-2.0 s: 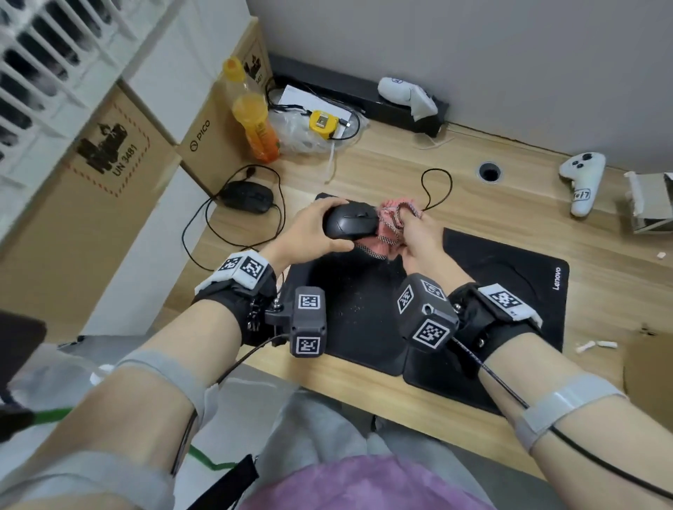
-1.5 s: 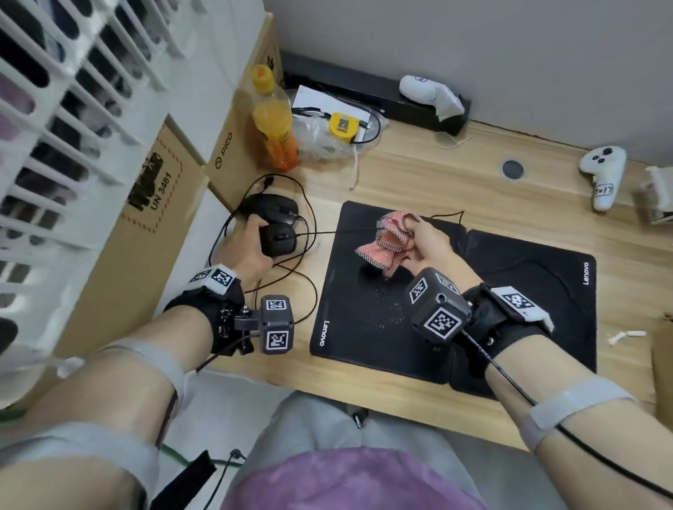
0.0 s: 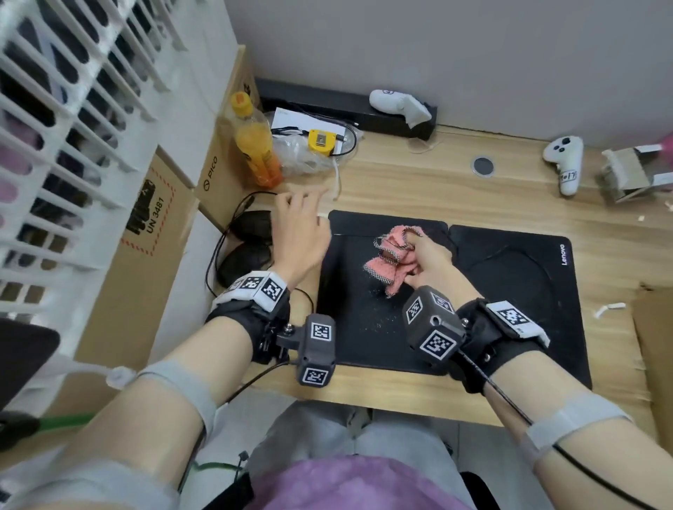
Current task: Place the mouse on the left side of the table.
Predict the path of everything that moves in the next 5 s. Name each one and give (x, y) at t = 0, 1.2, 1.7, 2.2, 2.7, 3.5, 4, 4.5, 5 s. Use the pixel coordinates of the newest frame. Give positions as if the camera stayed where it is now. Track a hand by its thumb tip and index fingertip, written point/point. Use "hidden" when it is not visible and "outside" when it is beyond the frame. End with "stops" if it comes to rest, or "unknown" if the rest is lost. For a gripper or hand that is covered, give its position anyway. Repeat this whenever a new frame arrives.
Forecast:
pink towel: (392, 259) (367, 246) (388, 245) (409, 257) (376, 254) (408, 273) (380, 263) (383, 273) (380, 269)
left hand: (316, 217)/(324, 194) (309, 202)/(321, 188) (289, 249)/(307, 236) (248, 249)/(246, 232) (342, 249)/(349, 238) (261, 250)/(263, 233) (345, 242)/(344, 259) (286, 259)/(284, 274) (280, 241)/(284, 243)
right hand: (403, 239)/(408, 241) (380, 227)/(377, 229) (398, 231)/(398, 230) (423, 237)/(421, 240) (390, 235)/(390, 235) (425, 255)/(427, 258) (390, 244)/(392, 251) (394, 252)/(392, 260) (389, 251)/(385, 252)

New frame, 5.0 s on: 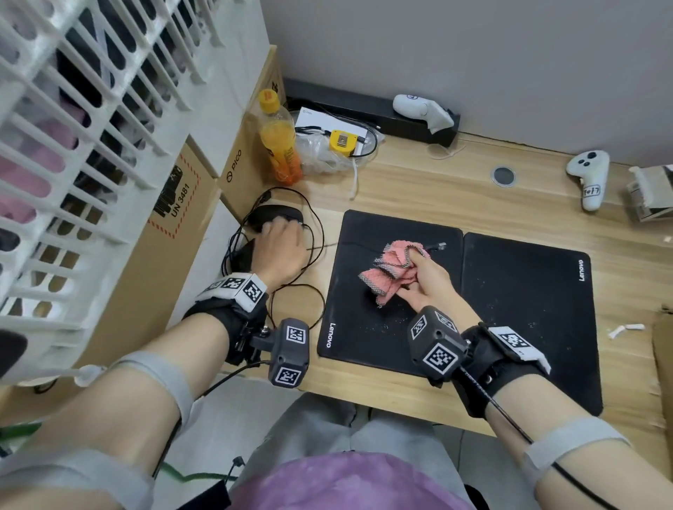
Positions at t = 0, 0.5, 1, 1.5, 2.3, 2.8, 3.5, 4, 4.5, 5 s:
pink towel: (391, 270) (375, 262) (404, 250) (381, 255) (373, 266) (387, 272) (382, 260) stops
left hand: (296, 235)/(299, 238) (381, 220)/(370, 239) (386, 254)/(383, 269) (359, 276)/(346, 271) (362, 263)/(351, 273) (336, 246)/(342, 260) (367, 251)/(346, 266) (361, 259)/(360, 265) (354, 249)/(358, 270) (319, 256)/(323, 271)
right hand: (402, 253)/(398, 254) (384, 244)/(372, 240) (431, 242)/(402, 237) (376, 262)/(368, 248) (366, 262)/(365, 252) (394, 252)/(389, 253) (397, 247)/(378, 240) (393, 254)/(375, 243) (387, 251)/(370, 244) (381, 240)/(377, 241)

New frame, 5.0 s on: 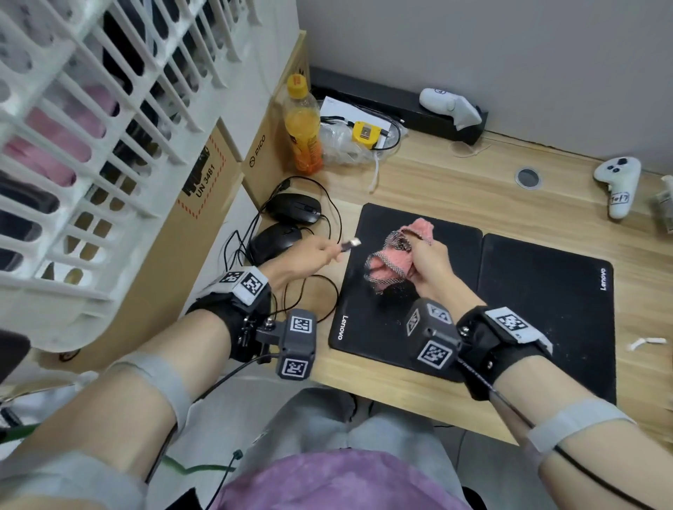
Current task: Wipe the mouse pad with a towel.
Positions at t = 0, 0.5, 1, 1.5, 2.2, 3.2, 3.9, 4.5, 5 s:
pink towel: (396, 256) (415, 263) (468, 268) (419, 235) (434, 235) (375, 326) (380, 254) (408, 258) (398, 281)
left hand: (337, 247)/(341, 262) (297, 220)/(299, 197) (361, 270)/(369, 230) (336, 262)/(341, 224) (343, 273)/(349, 236) (333, 345)/(330, 272) (335, 344)/(328, 262) stops
right hand: (401, 235)/(396, 236) (414, 252)/(423, 248) (477, 263)/(465, 258) (387, 242)/(402, 217) (412, 248)/(413, 220) (355, 357)/(345, 327) (355, 278)/(351, 251) (389, 271)/(381, 249) (370, 301)/(366, 275)

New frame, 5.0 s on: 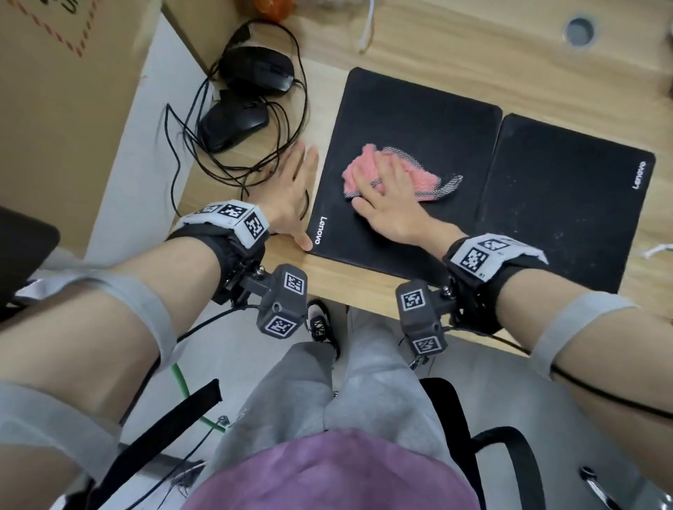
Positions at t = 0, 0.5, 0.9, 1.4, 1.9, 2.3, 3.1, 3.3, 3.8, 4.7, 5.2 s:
pink towel: (390, 176) (421, 259) (439, 187) (469, 136) (391, 231) (446, 245) (422, 276) (427, 269) (465, 166) (398, 134) (433, 190)
left hand: (308, 251)/(309, 149) (313, 240)/(348, 146) (315, 239)/(350, 150) (313, 242)/(350, 150) (321, 238)/(338, 166) (323, 246)/(339, 168) (333, 239)/(336, 167) (334, 237)/(344, 157) (334, 240)/(353, 140) (332, 231)/(318, 145) (318, 215)/(320, 165)
right hand: (354, 199)/(351, 169) (390, 283)/(384, 251) (403, 210)/(403, 179) (439, 145)/(438, 119) (359, 258)/(353, 227) (409, 267)/(415, 230) (387, 298)/(391, 261) (394, 287)/(394, 253) (428, 189)/(432, 152) (360, 154)/(363, 121) (403, 204)/(399, 178)

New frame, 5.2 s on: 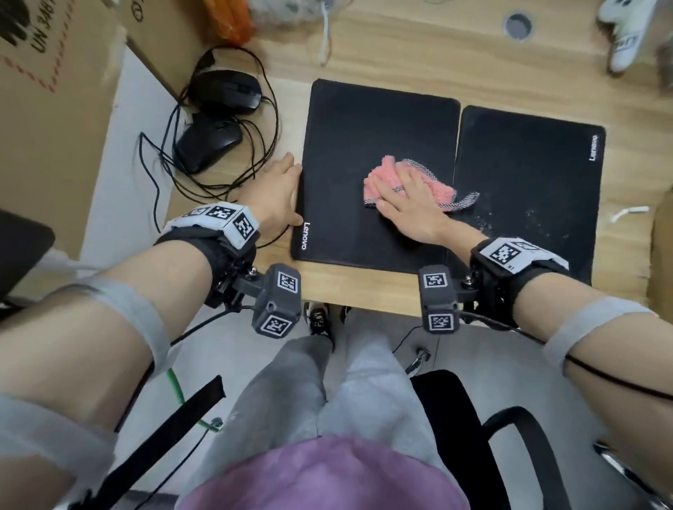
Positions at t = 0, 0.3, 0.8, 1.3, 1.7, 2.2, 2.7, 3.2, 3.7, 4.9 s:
pink towel: (407, 184) (377, 198) (437, 202) (336, 193) (341, 130) (369, 102) (355, 196) (435, 251) (457, 241) (503, 185)
left hand: (300, 221)/(297, 174) (274, 194)/(291, 192) (274, 201)/(290, 199) (299, 237)/(282, 176) (302, 219)/(281, 167) (298, 220)/(299, 156) (281, 205)/(292, 170) (324, 206)/(323, 171) (386, 189)/(390, 156) (442, 155)/(438, 125)
right hand: (381, 200)/(374, 177) (338, 207)/(343, 181) (405, 210)/(411, 183) (309, 218)/(297, 193) (316, 150)/(306, 127) (344, 118)/(338, 92) (323, 221)/(317, 189) (410, 266)/(401, 235) (435, 257)/(427, 226) (477, 207)/(471, 174)

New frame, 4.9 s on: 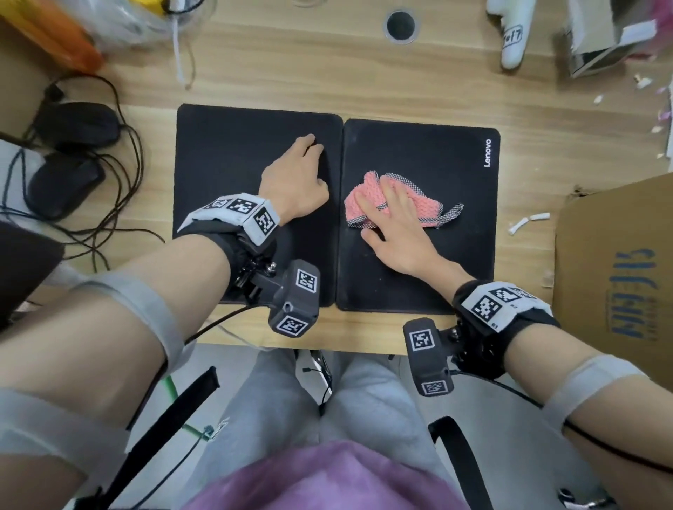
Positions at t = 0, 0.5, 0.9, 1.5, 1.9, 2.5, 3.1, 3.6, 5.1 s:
pink towel: (392, 202) (383, 138) (389, 183) (381, 144) (378, 134) (458, 154) (386, 158) (375, 220) (449, 225)
left hand: (319, 177)/(316, 143) (345, 207)/(315, 145) (344, 212)/(313, 144) (346, 211)/(312, 133) (347, 213)/(312, 133) (345, 213)/(325, 127) (323, 172)/(335, 136) (323, 195)/(347, 165) (350, 212)/(340, 171)
right hand: (368, 227)/(359, 192) (351, 163)/(350, 121) (358, 202)/(354, 171) (352, 168)/(346, 134) (347, 150)/(345, 115) (421, 160)/(433, 132) (361, 183)/(350, 143) (345, 248)/(337, 212) (413, 233)/(421, 200)

